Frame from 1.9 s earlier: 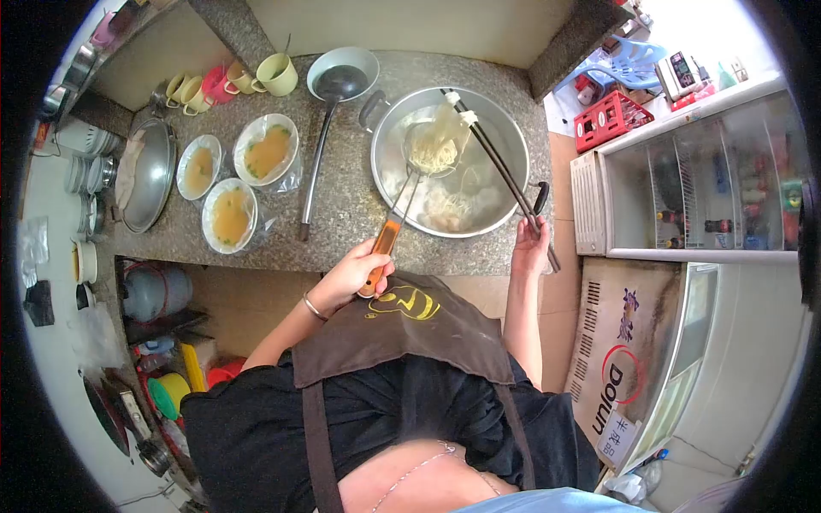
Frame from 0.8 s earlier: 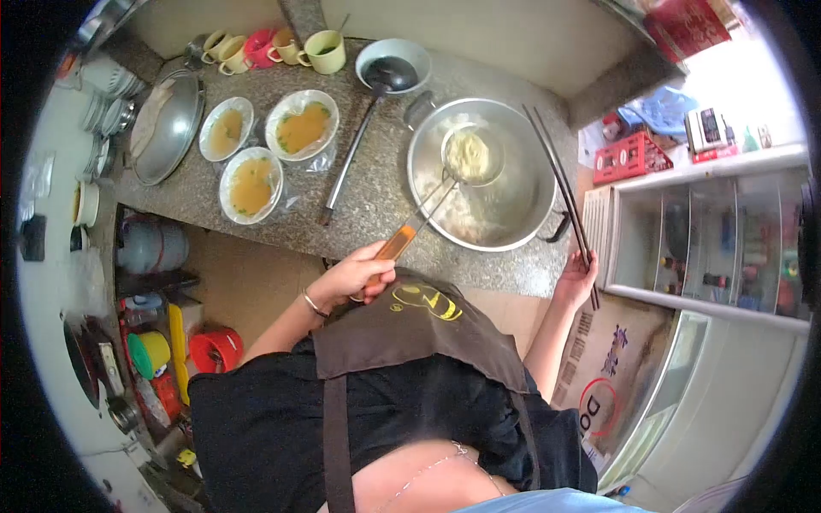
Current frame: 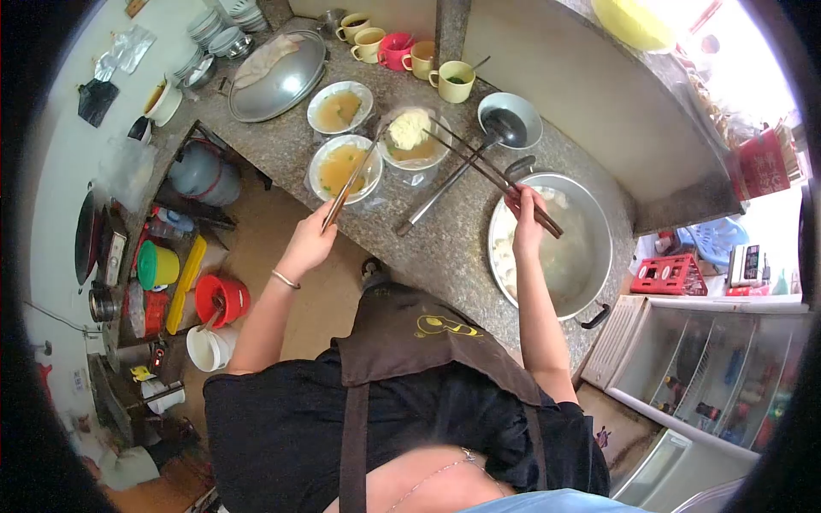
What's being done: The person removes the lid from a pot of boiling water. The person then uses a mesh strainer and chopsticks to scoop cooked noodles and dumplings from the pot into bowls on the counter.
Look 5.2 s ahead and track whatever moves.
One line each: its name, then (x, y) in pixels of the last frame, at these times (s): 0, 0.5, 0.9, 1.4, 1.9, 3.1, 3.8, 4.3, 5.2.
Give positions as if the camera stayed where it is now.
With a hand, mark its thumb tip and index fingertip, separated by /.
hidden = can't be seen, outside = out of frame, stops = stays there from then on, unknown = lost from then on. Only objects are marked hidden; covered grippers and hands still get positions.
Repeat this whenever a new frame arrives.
mesh strainer with orange handle: (377, 141) (386, 132) (483, 145) (545, 229) (543, 241) (536, 251) (535, 243) (534, 265) (535, 264)
pair of long dark chopsticks: (495, 174) (596, 286) (546, 249) (575, 295) (616, 297) (589, 300) (590, 296) (594, 308) (582, 321)
portion of pale noodles: hidden hidden hidden hidden (571, 250) (553, 256) (553, 260) (555, 267) (556, 273)
left hand: (331, 226)/(336, 197) (330, 235)/(331, 202) (399, 243)/(398, 212) (495, 258)/(516, 239) (495, 257)/(503, 249) (491, 271)/(505, 256) (484, 269)/(504, 243) (485, 269)/(486, 271) (480, 261)/(485, 260)
right hand: (530, 193)/(521, 188) (620, 312)/(611, 306) (549, 252)/(549, 249) (585, 295)/(581, 293) (625, 313)/(618, 310) (604, 312)/(600, 309) (603, 315)/(598, 312) (612, 330)/(605, 326) (594, 335)/(591, 330)

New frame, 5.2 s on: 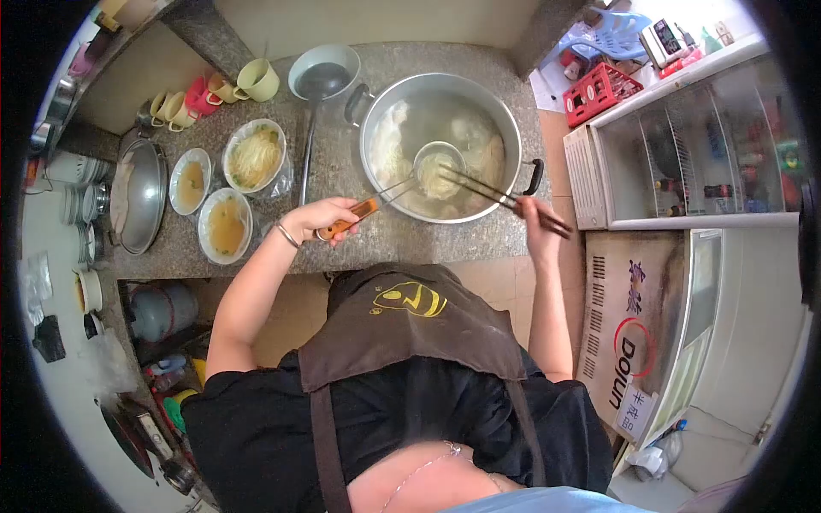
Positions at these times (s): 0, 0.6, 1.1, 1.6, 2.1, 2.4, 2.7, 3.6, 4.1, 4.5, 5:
mesh strainer with orange handle: (413, 181) (398, 168) (409, 169) (406, 157) (406, 169) (399, 165) (385, 165) (183, 268) (176, 264) (252, 149) (389, 150)
pair of long dark chopsticks: (504, 199) (501, 190) (525, 217) (495, 179) (509, 150) (516, 162) (527, 157) (269, 178) (308, 179) (428, 182) (480, 185)
portion of pale noodles: (437, 174) (426, 170) (430, 145) (421, 133) (425, 143) (423, 134) (415, 127) (213, 206) (225, 226) stops
left hand: (355, 220)/(364, 213) (362, 226)/(367, 205) (380, 234)/(386, 216) (390, 250)/(393, 225) (383, 248)/(388, 235) (371, 257)/(378, 238) (356, 261)/(362, 242) (229, 366)/(209, 343) (236, 364)/(211, 346) (270, 302)/(252, 275) (371, 189)/(365, 180)
right hand: (527, 203)/(521, 201) (519, 190)/(516, 188) (564, 221)/(554, 222) (532, 219)/(523, 213) (561, 202)/(551, 191) (569, 215)/(559, 205) (575, 213)/(566, 203) (316, 152)/(311, 157) (355, 159)/(348, 166) (446, 176)/(445, 176) (478, 180)/(478, 178)

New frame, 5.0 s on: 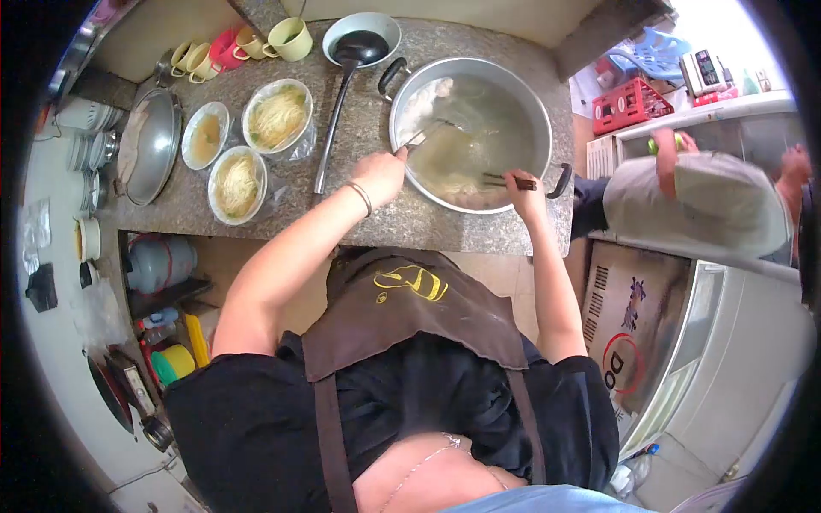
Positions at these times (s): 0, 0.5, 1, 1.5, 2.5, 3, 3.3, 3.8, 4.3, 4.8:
mesh strainer with orange handle: (425, 131) (423, 160) (428, 144) (442, 168) (437, 156) (439, 158) (443, 153) (454, 160) (455, 147) (438, 158)
pair of long dark chopsticks: (509, 181) (519, 199) (522, 189) (531, 198) (525, 190) (558, 209) (537, 198) (565, 226) (517, 212) (519, 178)
portion of pale noodles: hidden (449, 165) (461, 157) (470, 164) (467, 169) (473, 155) (474, 164) (480, 147) (485, 128) (461, 135)
left hand: (400, 168)/(394, 157) (380, 171)/(377, 175) (384, 183)/(396, 166) (387, 186)/(386, 192) (389, 191)/(391, 190) (391, 199)/(396, 196) (391, 198)/(392, 192) (398, 212)/(401, 212) (410, 235)/(417, 229) (406, 230)/(409, 230)
right hand: (508, 175)/(509, 173) (546, 208)/(536, 205) (536, 191)/(532, 191) (551, 200)/(544, 198) (539, 196)/(534, 193) (579, 217)/(570, 215) (551, 204)/(545, 200) (600, 250)/(590, 246) (535, 235)/(529, 229) (552, 225)/(545, 217)

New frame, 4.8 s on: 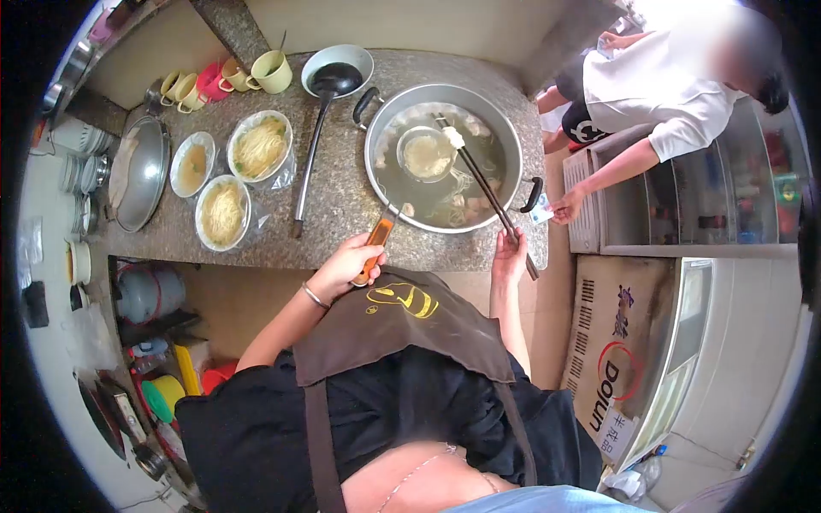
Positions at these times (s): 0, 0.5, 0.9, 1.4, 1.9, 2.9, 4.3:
mesh strainer with orange handle: (407, 177) (406, 174) (408, 169) (408, 171) (398, 177) (221, 172) (350, 123)
pair of long dark chopsticks: (489, 194) (503, 179) (512, 167) (506, 197) (517, 199) (508, 157) (498, 175)
portion of pale noodles: (427, 154) (430, 151) (431, 148) (436, 150) (429, 149) (271, 106) (193, 164)
left hand: (380, 246)/(383, 247) (383, 239)/(384, 240) (383, 236)/(385, 236) (378, 243)/(385, 240) (352, 261)/(359, 255) (214, 300)/(221, 275) (295, 238)/(290, 205)
right hand: (525, 236)/(518, 229) (547, 233)/(538, 223) (563, 231)/(553, 220) (559, 224)/(551, 217) (556, 227)/(547, 221) (563, 206)/(553, 197) (496, 169)/(496, 166)

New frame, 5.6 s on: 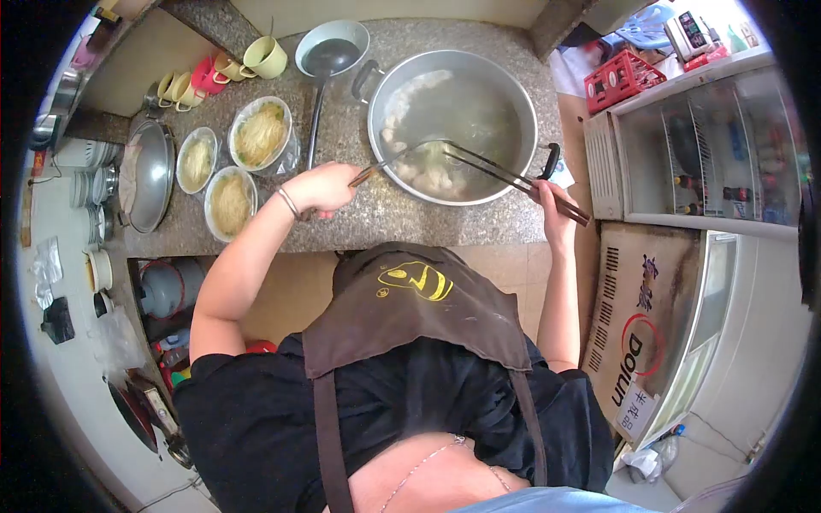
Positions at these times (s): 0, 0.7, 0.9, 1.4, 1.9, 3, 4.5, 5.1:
mesh strainer with orange handle: (404, 153) (420, 147) (407, 140) (397, 132) (378, 147) (178, 258) (397, 155) (412, 158)
pair of long dark chopsticks: (517, 180) (573, 192) (563, 189) (497, 190) (508, 157) (398, 110) (505, 198) (559, 179)
scoop of dumplings: hidden (446, 139) (435, 125) (416, 100) (421, 110) (207, 205) hidden hidden
scoop of dumplings: hidden hidden hidden hidden hidden hidden (412, 177) (443, 159)
left hand: (349, 190)/(361, 177) (335, 185)/(350, 181) (328, 184)/(343, 178) (356, 225)/(366, 215) (349, 233)/(360, 224) (221, 355)/(206, 334) (347, 163)/(347, 168) (326, 168)/(339, 161)
right hand: (543, 187)/(535, 185) (614, 216)/(605, 208) (601, 211)/(593, 205) (535, 218)/(526, 213) (569, 203)/(560, 194) (490, 120)/(473, 117) (528, 193)/(519, 193) (583, 188)/(578, 184)

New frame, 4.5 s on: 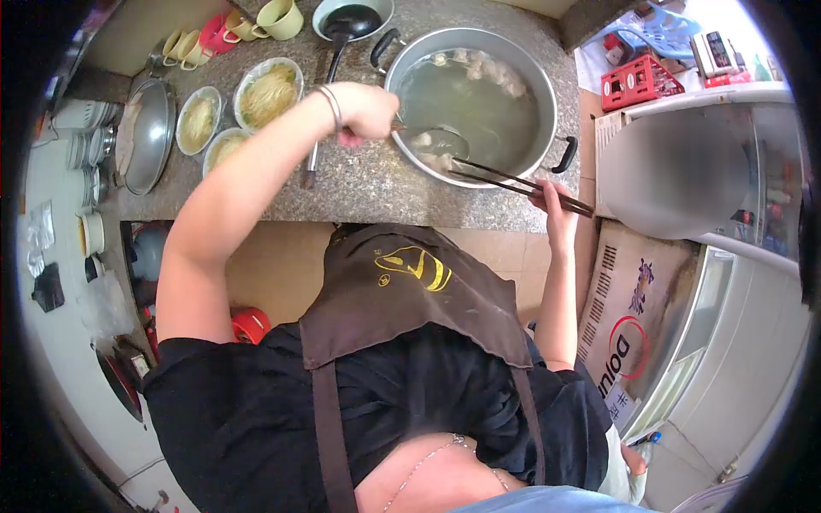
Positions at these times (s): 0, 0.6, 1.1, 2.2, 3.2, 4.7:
mesh strainer with orange handle: (421, 128) (432, 133) (420, 121) (431, 130) (386, 117) (175, 176)
pair of long dark chopsticks: (523, 186) (580, 175) (519, 176) (520, 167) (531, 156) (546, 127)
scoop of dumplings: (434, 154) (466, 139) (443, 129) (463, 138) (396, 84) (211, 187)
left hand: (366, 131)/(364, 137) (340, 136)/(353, 129) (350, 150)/(360, 148) (356, 144)/(372, 133) (368, 215)/(375, 199) (224, 315)/(207, 293)
right hand: (548, 184)/(538, 183) (603, 188)/(598, 182) (539, 181)/(533, 178) (541, 177)/(536, 173) (565, 207)/(564, 195) (597, 167)/(590, 159)

